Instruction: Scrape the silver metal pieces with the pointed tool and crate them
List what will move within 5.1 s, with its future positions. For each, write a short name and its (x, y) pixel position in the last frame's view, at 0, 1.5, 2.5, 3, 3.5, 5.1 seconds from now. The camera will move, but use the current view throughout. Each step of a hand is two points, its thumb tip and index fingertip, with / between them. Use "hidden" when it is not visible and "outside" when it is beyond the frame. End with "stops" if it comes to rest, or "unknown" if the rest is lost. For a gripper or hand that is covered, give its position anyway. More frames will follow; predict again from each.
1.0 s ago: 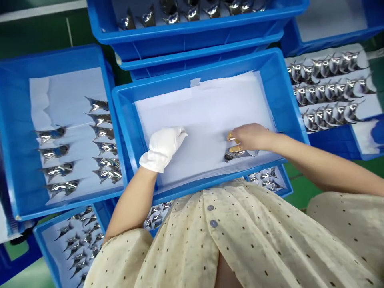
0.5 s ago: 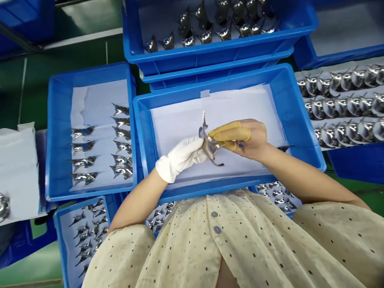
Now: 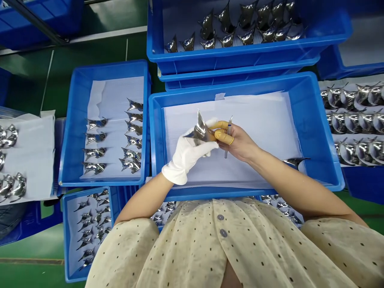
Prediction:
pointed scraping tool: (229, 136) hidden (252, 132) (254, 127) (251, 128) hidden
curved silver metal piece: (201, 133) (214, 147) (213, 133) (220, 134) (219, 134) (130, 93)
left hand: (222, 142)/(215, 135) (231, 164)/(211, 155) (212, 135)/(203, 152) (202, 129)/(207, 156) (214, 135)/(213, 142) (215, 129)/(217, 134)

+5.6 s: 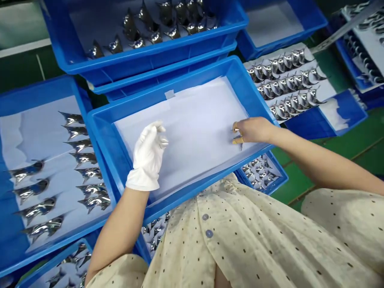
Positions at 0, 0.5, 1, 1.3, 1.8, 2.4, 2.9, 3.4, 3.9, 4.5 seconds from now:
pointed scraping tool: (241, 145) (195, 114) (186, 123) (187, 122) (187, 123) (189, 122) (193, 114) (190, 115) (181, 134) hidden
curved silver metal piece: (238, 134) (192, 141) (166, 135) (166, 134) (165, 134) (160, 130) (169, 129) (170, 131) (156, 126) outside
left hand: (157, 128)/(159, 125) (188, 144)/(182, 141) (182, 141)/(167, 146) (182, 142)/(167, 148) (181, 143)/(164, 138) (155, 132)/(159, 136) (152, 131)/(168, 135) (164, 131)/(170, 138) (148, 126)/(159, 129) (138, 120)/(146, 117)
right hand: (236, 142)/(237, 134) (180, 137)/(184, 128) (164, 127)/(169, 127) (163, 127)/(168, 128) (165, 127)/(168, 130) (168, 133)/(171, 128) (170, 120)/(169, 119) (168, 121)/(167, 117) (164, 148)/(168, 141) (118, 14)/(117, 13)

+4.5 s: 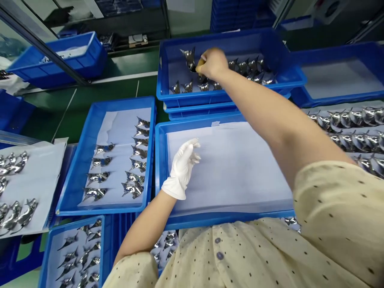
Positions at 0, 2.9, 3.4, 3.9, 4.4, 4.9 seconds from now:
pointed scraping tool: hidden hidden hidden hidden (220, 148) (235, 155)
curved silver metal piece: (190, 58) (185, 73) stops
curved silver metal piece: hidden (192, 144) (192, 144) (178, 145) (199, 156) (211, 161)
blue paper-lined crate: (234, 170) hidden (295, 107) stops
left hand: (195, 144)/(196, 141) (226, 176)/(221, 171) (193, 174)/(190, 172) (180, 155)/(177, 155) (193, 150)/(194, 158) (225, 171)/(212, 157)

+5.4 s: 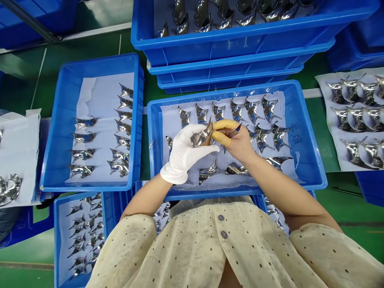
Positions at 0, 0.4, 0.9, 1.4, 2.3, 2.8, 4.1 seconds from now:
pointed scraping tool: (236, 130) (238, 131) (234, 134) (234, 129) (230, 141) (217, 159) (221, 130)
curved silver metal piece: (204, 135) (207, 133) (204, 143) (206, 131) (195, 133) (198, 128) (201, 143)
left hand: (221, 147)/(206, 131) (215, 147)/(207, 139) (208, 140)/(203, 145) (208, 139)/(198, 148) (187, 117)/(193, 126) (182, 119)/(189, 139) (220, 158)/(213, 136)
right hand: (211, 134)/(210, 130) (211, 134)/(212, 132) (212, 131)/(206, 135) (210, 134)/(207, 129) (202, 147)/(199, 137) (213, 134)/(206, 135) (202, 136)/(204, 138)

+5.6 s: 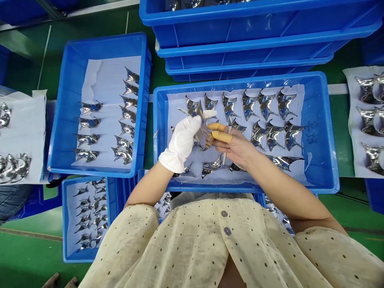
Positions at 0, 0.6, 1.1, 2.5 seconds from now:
pointed scraping tool: (227, 140) (231, 124) (239, 121) (244, 122)
curved silver metal piece: (202, 128) (214, 137) (211, 124) (202, 116)
right hand: (209, 134)/(208, 129) (212, 127)/(208, 123) (216, 126)/(216, 119) (215, 129)/(217, 121)

